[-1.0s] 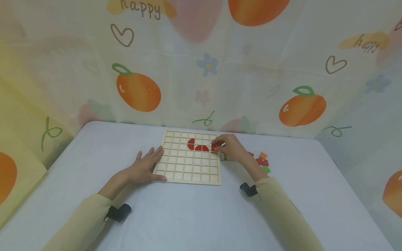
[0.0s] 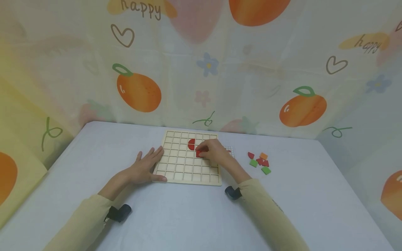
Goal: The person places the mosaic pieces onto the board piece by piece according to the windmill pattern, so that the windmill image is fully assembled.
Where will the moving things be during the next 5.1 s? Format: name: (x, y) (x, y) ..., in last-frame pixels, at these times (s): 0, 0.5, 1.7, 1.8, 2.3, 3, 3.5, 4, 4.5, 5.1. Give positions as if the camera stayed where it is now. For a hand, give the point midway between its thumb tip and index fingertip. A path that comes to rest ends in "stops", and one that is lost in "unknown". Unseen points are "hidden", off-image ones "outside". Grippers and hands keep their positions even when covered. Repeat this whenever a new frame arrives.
right hand: (194, 152) (193, 152) (193, 153) (193, 152) (211, 147) (239, 149) (257, 157) (262, 165) (262, 166) (258, 158)

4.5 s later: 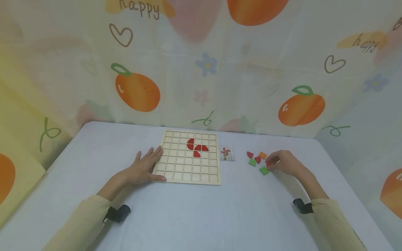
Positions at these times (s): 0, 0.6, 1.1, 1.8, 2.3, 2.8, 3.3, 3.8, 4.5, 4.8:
red quarter-circle tile: (269, 164) (263, 159) (250, 156) (229, 155) (217, 156) (208, 158) (198, 160) stops
right hand: (261, 165) (257, 157) (245, 154) (225, 153) (214, 154) (204, 154) (195, 157) stops

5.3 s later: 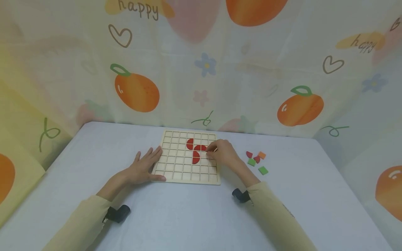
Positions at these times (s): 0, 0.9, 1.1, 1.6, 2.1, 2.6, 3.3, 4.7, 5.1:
red quarter-circle tile: (249, 155) (249, 154) (249, 154) (249, 153) (244, 153) (237, 148) (222, 147) (193, 152) (188, 153)
right hand: (203, 153) (240, 149) (245, 150) (245, 156) (241, 153) (232, 146) (218, 144) (190, 149) (186, 150)

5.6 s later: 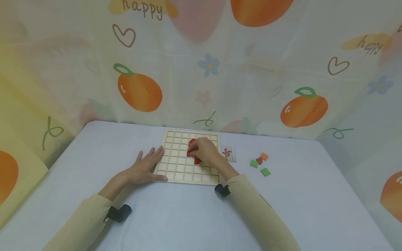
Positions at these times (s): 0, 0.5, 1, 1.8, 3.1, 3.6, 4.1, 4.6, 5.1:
red quarter-circle tile: (259, 161) (259, 161) (259, 161) hidden (263, 163) (260, 161) (249, 154) (237, 151) (225, 151)
right hand: (186, 152) (186, 151) (200, 147) (239, 152) (257, 163) (256, 161) (245, 155) (233, 152) (221, 152)

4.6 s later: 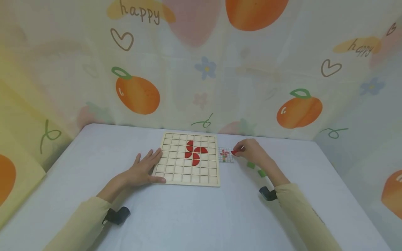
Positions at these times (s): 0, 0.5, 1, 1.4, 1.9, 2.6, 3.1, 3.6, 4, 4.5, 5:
red quarter-circle tile: (234, 152) (222, 152) (207, 152) (197, 150) (184, 150) (178, 153) stops
right hand: (231, 153) (219, 153) (203, 153) (193, 151) (181, 150) (175, 152) (177, 152) (177, 152) (180, 147) (211, 145) (229, 152)

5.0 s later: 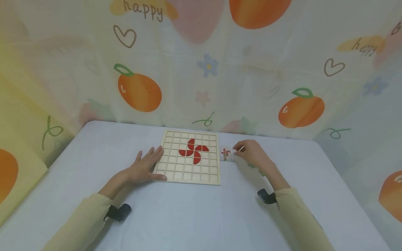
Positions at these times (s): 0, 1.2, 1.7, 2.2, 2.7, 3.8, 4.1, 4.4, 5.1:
green square tile: (251, 165) (251, 163) (241, 158) (223, 157) (207, 157) (190, 160) stops
right hand: (231, 151) (246, 160) (237, 157) (220, 155) (204, 155) (186, 158) (185, 158) (185, 159) (188, 156)

